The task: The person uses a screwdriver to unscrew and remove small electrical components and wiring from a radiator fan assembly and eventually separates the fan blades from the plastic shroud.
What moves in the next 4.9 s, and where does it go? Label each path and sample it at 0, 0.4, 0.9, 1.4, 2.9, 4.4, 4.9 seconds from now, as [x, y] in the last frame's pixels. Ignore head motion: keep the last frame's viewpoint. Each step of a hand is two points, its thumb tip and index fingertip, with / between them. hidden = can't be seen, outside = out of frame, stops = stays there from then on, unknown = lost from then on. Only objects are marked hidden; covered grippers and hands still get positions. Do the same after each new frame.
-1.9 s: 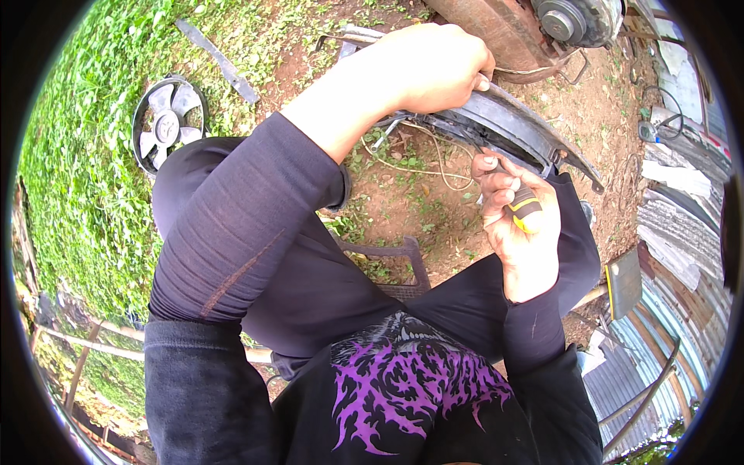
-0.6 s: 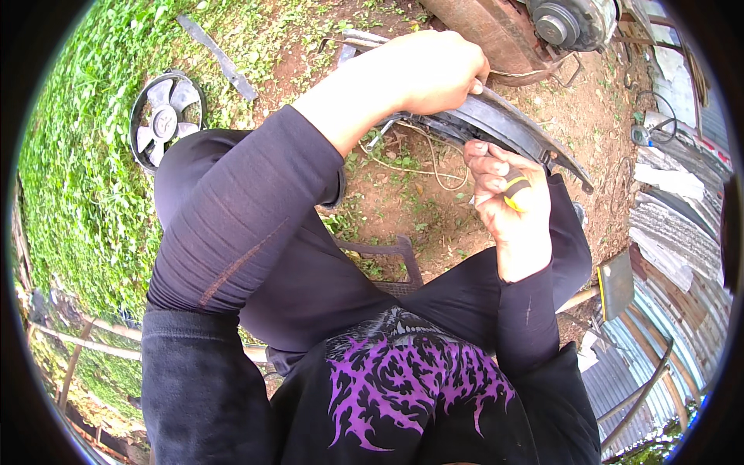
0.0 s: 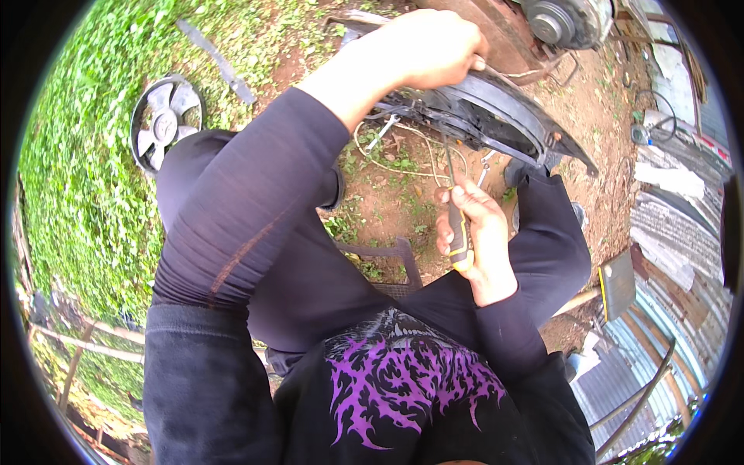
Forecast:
black radiator fan assembly with shroud: [465, 105] [466, 96] [505, 95] [522, 98] [534, 93] [553, 92] [553, 92]
yellow and black screwdriver: [453, 192] [472, 189] [470, 176] [459, 182] [436, 193] [424, 189] [425, 192]
left hand: [475, 65]/[472, 56] [482, 41]/[470, 42] [473, 8]/[473, 7] [462, 7]/outside [465, 22]/outside [609, 295]/[624, 252] [598, 294]/[606, 255]
right hand: [463, 188]/[451, 172] [471, 190]/[467, 170] [465, 180]/[465, 156] [459, 203]/[461, 173] [453, 224]/[443, 200] [443, 219]/[435, 183] [441, 226]/[435, 184]

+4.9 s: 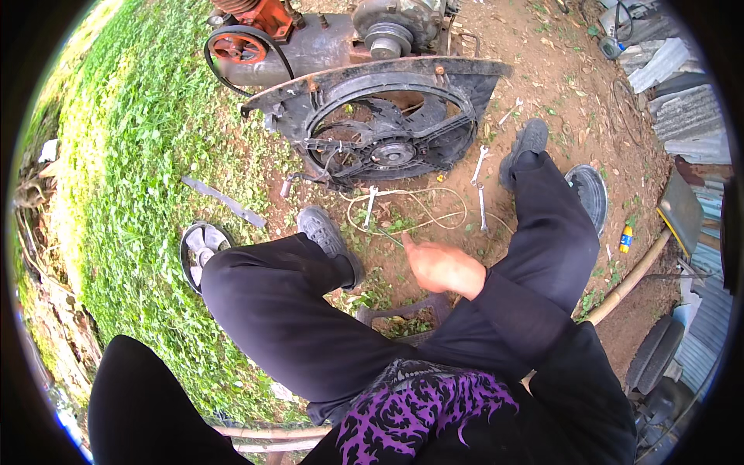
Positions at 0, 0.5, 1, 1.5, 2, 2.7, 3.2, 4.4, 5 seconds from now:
black radiator fan assembly with shroud: [384, 122] [384, 122] [384, 122] [384, 122] [384, 122] [385, 124] [395, 156] [403, 186] [405, 195]
left hand: [362, 303]/[406, 254] [350, 324]/[390, 277] [358, 309]/[391, 266] [347, 314]/[376, 273] unknown
right hand: [427, 267]/[411, 232] [426, 270]/[410, 232] [426, 271]/[413, 231] [424, 271]/[408, 230] [426, 267]/[411, 227] [432, 264]/[415, 226] [432, 267]/[415, 230] [432, 272]/[415, 237] [430, 273]/[418, 246]

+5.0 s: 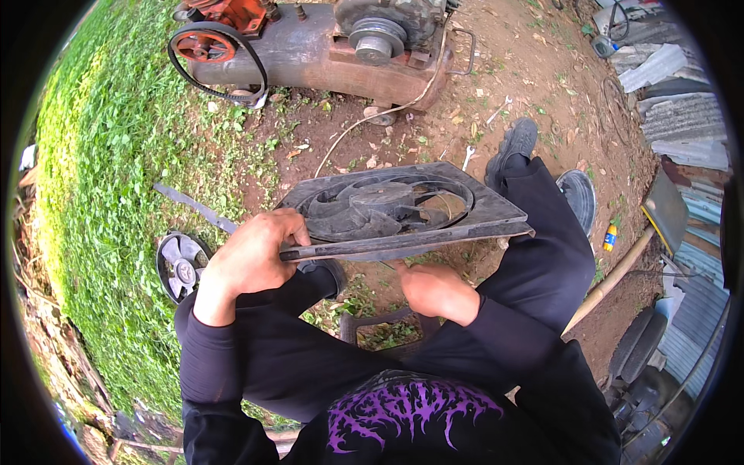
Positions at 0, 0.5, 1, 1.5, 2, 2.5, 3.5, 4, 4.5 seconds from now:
black radiator fan assembly with shroud: [393, 212] [388, 217] [388, 214] [388, 153] [385, 137] [378, 151] [378, 159] [376, 156] [372, 169]
yellow and black screwdriver: [393, 267] [393, 264] [393, 261] [393, 257] [389, 256] [397, 253] [405, 240] [412, 231] [414, 224]
left hand: [290, 263]/[302, 244] [294, 276]/[308, 255] [291, 263]/[302, 246] [276, 151]/[280, 129] [281, 122]/[272, 106] [292, 134]/[281, 120] [297, 144]/[288, 123] [304, 136]/[299, 119] [309, 158]/[298, 136]
right hand: [418, 289]/[404, 260] [414, 283]/[408, 277] [421, 287]/[412, 268] [417, 280]/[404, 241] [412, 277]/[401, 237] [418, 271]/[403, 237] [419, 256]/[419, 254] [419, 252]/[421, 243] [422, 250]/[425, 242]

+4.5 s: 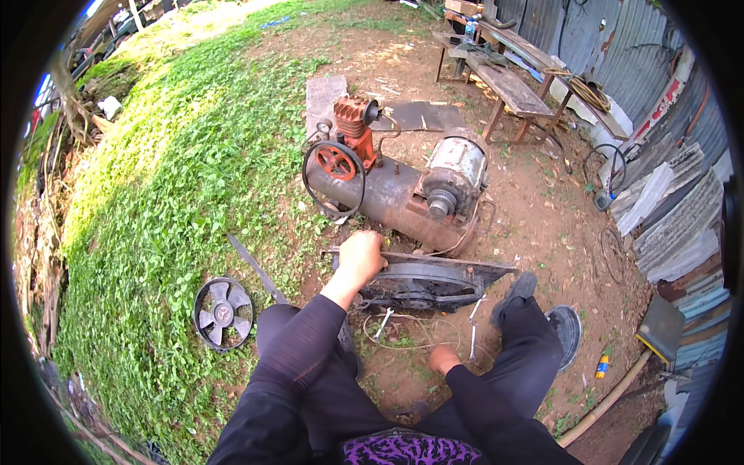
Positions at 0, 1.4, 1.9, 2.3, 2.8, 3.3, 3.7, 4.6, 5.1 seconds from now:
yellow and black screwdriver: [430, 342] [455, 297] [426, 296] [443, 291] [435, 285] [444, 279] [440, 283] [453, 310] [416, 344]
left hand: [384, 262]/[381, 247] [385, 254]/[386, 249] [397, 261]/[393, 249] [377, 259]/[376, 249] [378, 255]/[383, 244] [378, 254]/[382, 244] [376, 254]/[380, 246] [377, 243]/[387, 231] [411, 249]/[397, 237]
right hand: [433, 362]/[436, 359] [467, 305]/[473, 301] [435, 306]/[443, 307] [454, 300]/[457, 302] [444, 293]/[445, 290] [455, 288]/[454, 280] [452, 291]/[450, 283] [462, 313]/[467, 315] [421, 348]/[421, 346]

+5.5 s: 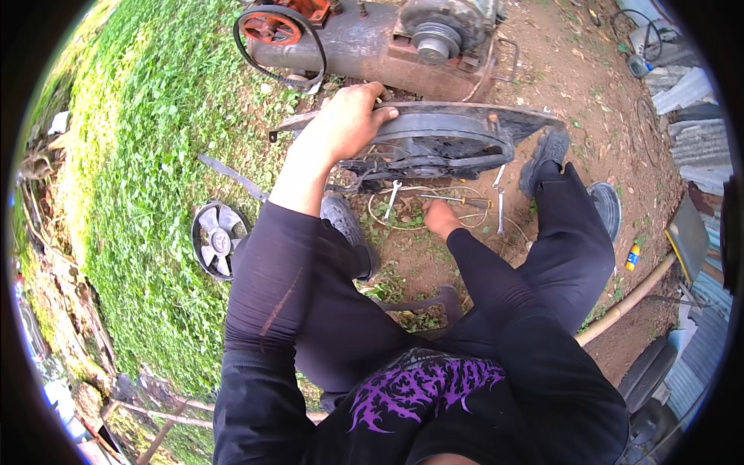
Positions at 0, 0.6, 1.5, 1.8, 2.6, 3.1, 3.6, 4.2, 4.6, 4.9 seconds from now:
black radiator fan assembly with shroud: [424, 139] [413, 148] [444, 164] [441, 177] [436, 170] stops
small silver wrench: [392, 200] [434, 189] [556, 161] [527, 159] [531, 142] [527, 143] [526, 140] [527, 136] [526, 139] [517, 142]
left hand: [393, 110]/[376, 97] [350, 146]/[354, 131] [469, 137]/[466, 123] [483, 141]/[476, 140] stops
right hand: [428, 212]/[427, 209] [395, 207]/[401, 210] [564, 169]/[558, 160] [538, 160]/[536, 149] [543, 148]/[539, 138] [539, 147]/[534, 137] [540, 147]/[534, 136] [531, 131]/[534, 130] [570, 91]/[550, 108] [554, 84]/[539, 116]

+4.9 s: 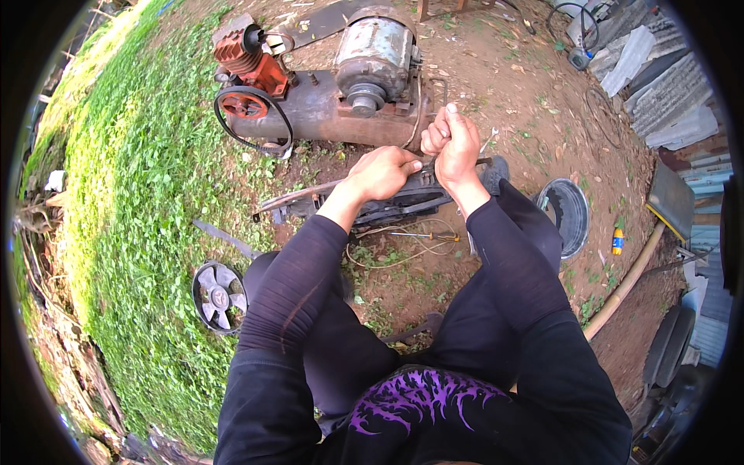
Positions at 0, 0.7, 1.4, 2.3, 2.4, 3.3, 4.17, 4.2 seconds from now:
small silver wrench: [431, 160] [419, 164] hidden [450, 165] [451, 165] [448, 159] hidden hidden
left hand: [417, 166]/[413, 166] [419, 168]/[411, 168] [421, 174]/[419, 171] [417, 167]/[417, 166] [418, 166]/[418, 168] [419, 165]/[417, 167] [408, 190]/[411, 177] [409, 184]/[412, 174]
right hand: [452, 103]/[447, 133] [433, 129]/[439, 154] [400, 248]/[410, 241] [493, 133]/[495, 153] [496, 130]/[497, 150] [486, 122]/[488, 142] [393, 202]/[413, 198] [395, 211]/[413, 207]

